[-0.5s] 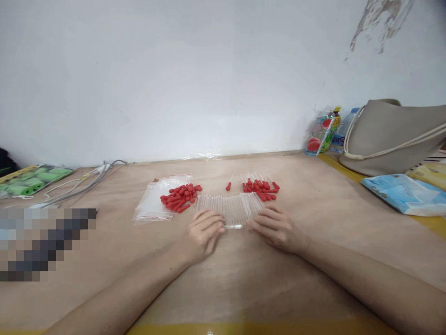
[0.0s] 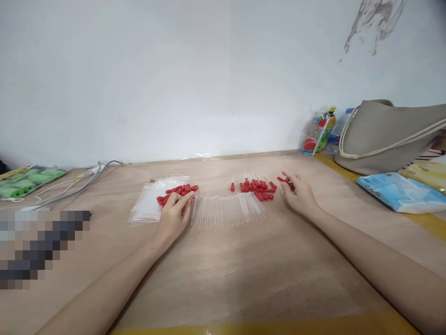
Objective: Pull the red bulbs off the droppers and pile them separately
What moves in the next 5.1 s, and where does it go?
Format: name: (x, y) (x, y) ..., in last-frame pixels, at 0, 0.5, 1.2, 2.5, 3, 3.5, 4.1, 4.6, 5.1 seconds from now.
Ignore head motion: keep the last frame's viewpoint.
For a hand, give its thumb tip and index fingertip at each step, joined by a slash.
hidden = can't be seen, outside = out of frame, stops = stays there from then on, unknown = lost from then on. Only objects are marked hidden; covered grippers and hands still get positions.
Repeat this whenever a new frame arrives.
red rubber bulb: (282, 180) (272, 187) hidden hidden hidden hidden hidden hidden hidden
clear dropper tube: (195, 197) (199, 208) hidden hidden hidden hidden hidden hidden hidden
red rubber bulb: hidden hidden (274, 185) (240, 226) (258, 218) (280, 180) (270, 189) hidden hidden
clear dropper tube: hidden hidden (266, 178) (231, 226) (219, 221) (200, 199) (202, 210) hidden hidden
red rubber bulb: hidden hidden hidden hidden hidden hidden hidden (268, 182) (265, 172)
clear dropper tube: hidden hidden hidden hidden hidden hidden hidden (261, 177) (255, 163)
left hand: (190, 202)/(195, 195) (201, 212)/(203, 209) (201, 212)/(204, 210) (231, 228)/(234, 225) (214, 223)/(219, 219) (196, 204)/(201, 199) (211, 216)/(210, 208) (205, 210)/(207, 207) (206, 212)/(209, 204)
right hand: (282, 182)/(279, 174) (271, 192)/(271, 192) (269, 183)/(275, 185) (242, 227)/(239, 225) (259, 219)/(253, 216) (280, 183)/(280, 177) (273, 187)/(271, 186) (260, 186)/(264, 185) (267, 174)/(265, 175)

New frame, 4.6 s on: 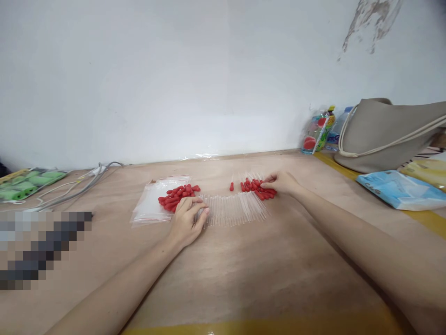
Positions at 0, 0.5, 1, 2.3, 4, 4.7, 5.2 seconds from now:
red rubber bulb: (268, 181) (265, 172) (239, 217) (276, 181) hidden hidden hidden
clear dropper tube: (261, 176) (255, 162) (225, 219) (207, 194) hidden hidden hidden
left hand: (206, 210)/(208, 207) (207, 211)/(210, 204) (225, 221)/(231, 214) (201, 205)/(208, 192) (210, 224)/(213, 208) (228, 224)/(235, 216) (231, 229)/(236, 227)
right hand: (261, 185)/(264, 185) (267, 173)/(265, 175) (248, 219)/(242, 216) (275, 185)/(270, 177) unknown

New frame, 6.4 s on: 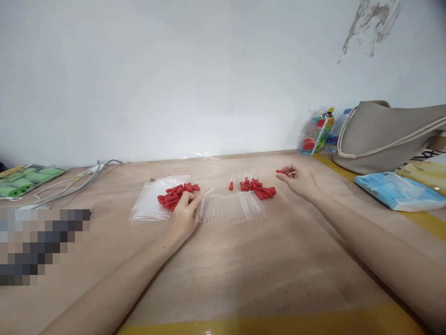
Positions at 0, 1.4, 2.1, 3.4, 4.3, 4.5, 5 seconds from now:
red rubber bulb: hidden (248, 179) (247, 204) (240, 225) (258, 211) (262, 188) (270, 174)
clear dropper tube: hidden (244, 173) (227, 206) (231, 225) (221, 216) (210, 199) (207, 205)
left hand: (198, 203)/(205, 194) (211, 215)/(214, 208) (216, 214)/(218, 194) (230, 227)/(233, 222) (215, 219)/(219, 215) (205, 207)/(210, 199) (206, 205)/(210, 206)
right hand: (275, 176)/(279, 173) (244, 180)/(249, 182) (251, 204)/(248, 203) (240, 227)/(235, 223) (260, 213)/(252, 208) (265, 196)/(259, 188) (270, 174)/(271, 174)

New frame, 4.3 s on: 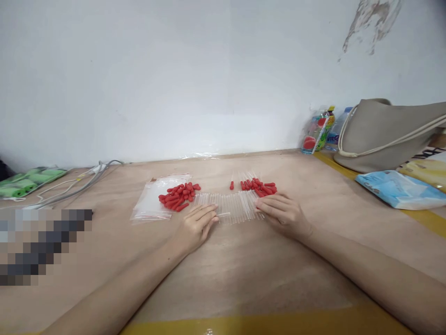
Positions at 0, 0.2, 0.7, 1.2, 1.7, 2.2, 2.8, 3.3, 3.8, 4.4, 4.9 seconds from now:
red rubber bulb: (259, 209) (263, 187) (271, 173) (271, 180) hidden hidden hidden hidden hidden hidden hidden
clear dropper tube: (222, 215) (211, 198) (208, 204) hidden hidden hidden hidden hidden hidden hidden hidden
red rubber bulb: hidden hidden hidden hidden (263, 181) (263, 176) (269, 168) (242, 218) (241, 223) (246, 227) (269, 184)
clear dropper tube: hidden hidden hidden hidden hidden hidden (270, 156) (232, 218) (233, 222) (235, 227) (210, 194)
left hand: (216, 217)/(220, 214) (206, 206)/(211, 198) (207, 204)/(211, 204) (214, 228)/(217, 205) (214, 224)/(219, 206) (215, 223)/(219, 206) (213, 219)/(217, 202) (231, 223)/(236, 211) (234, 225)/(236, 218) (229, 230)/(233, 226) (205, 204)/(212, 194)
right hand: (261, 211)/(253, 206) (266, 194)/(260, 187) (271, 173)/(272, 173) (268, 178)/(267, 182) (259, 179)/(266, 179) (261, 171)/(263, 175) (266, 160)/(265, 165) (245, 220)/(239, 219) (242, 224)/(239, 219) (248, 230)/(242, 226) (268, 187)/(265, 182)

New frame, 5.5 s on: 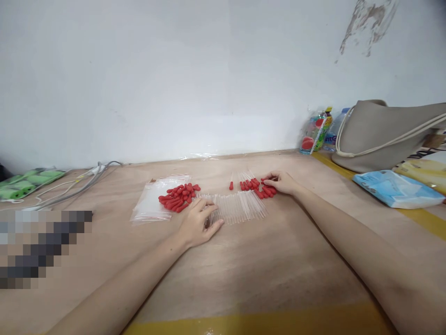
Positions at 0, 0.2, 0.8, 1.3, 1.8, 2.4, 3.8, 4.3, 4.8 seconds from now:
red rubber bulb: (270, 178) (273, 179) (278, 178) (278, 186) (278, 188) hidden hidden hidden hidden
red rubber bulb: hidden hidden hidden hidden hidden (261, 180) (241, 222) (243, 224) (245, 226)
clear dropper tube: hidden hidden hidden hidden hidden (254, 175) (233, 222) (234, 225) (235, 226)
left hand: (219, 219)/(220, 208) (220, 225)/(223, 209) (214, 222)/(217, 209) (212, 221)/(216, 208) (213, 223)/(217, 206) (213, 223)/(217, 206) (231, 226)/(235, 220) (230, 227)/(236, 223) (231, 229)/(234, 226)
right hand: (263, 182)/(262, 181) (265, 183)/(264, 181) (267, 181)/(269, 181) (272, 182)/(276, 185) (275, 175)/(277, 182) (258, 180)/(260, 187) (240, 225)/(233, 217) (244, 228)/(239, 224) (249, 228)/(241, 225)

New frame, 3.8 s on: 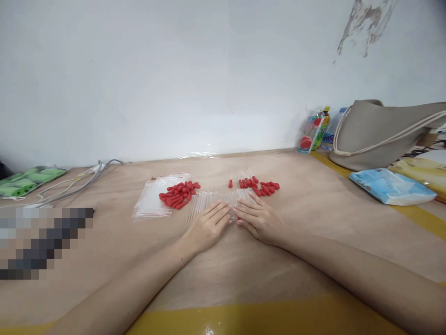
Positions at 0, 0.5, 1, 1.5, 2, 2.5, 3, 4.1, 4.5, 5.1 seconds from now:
red rubber bulb: (240, 219) (241, 221) (243, 223) (257, 208) (275, 177) (269, 182) hidden hidden hidden hidden
clear dropper tube: (232, 219) (233, 222) (234, 222) (223, 215) (209, 191) (210, 205) hidden hidden hidden hidden
red rubber bulb: hidden hidden hidden hidden hidden hidden (276, 177) (253, 194) (245, 218) (241, 222)
clear dropper tube: hidden hidden hidden hidden hidden hidden hidden (238, 194) (232, 218) (233, 223)
left hand: (229, 222)/(233, 217) (229, 224)/(234, 219) (229, 225)/(233, 223) (217, 219)/(223, 216) (200, 200)/(208, 191) (218, 214)/(215, 202) (214, 221)/(218, 203) (214, 211)/(220, 195) (230, 222)/(237, 214) (231, 225)/(237, 223)
right hand: (239, 222)/(231, 213) (242, 225)/(237, 221) (247, 225)/(239, 221) (261, 215)/(251, 213) (276, 181)/(273, 175) (271, 183)/(271, 183) (271, 176)/(272, 178) (252, 196)/(253, 198) (247, 218)/(242, 215) (242, 225)/(239, 222)

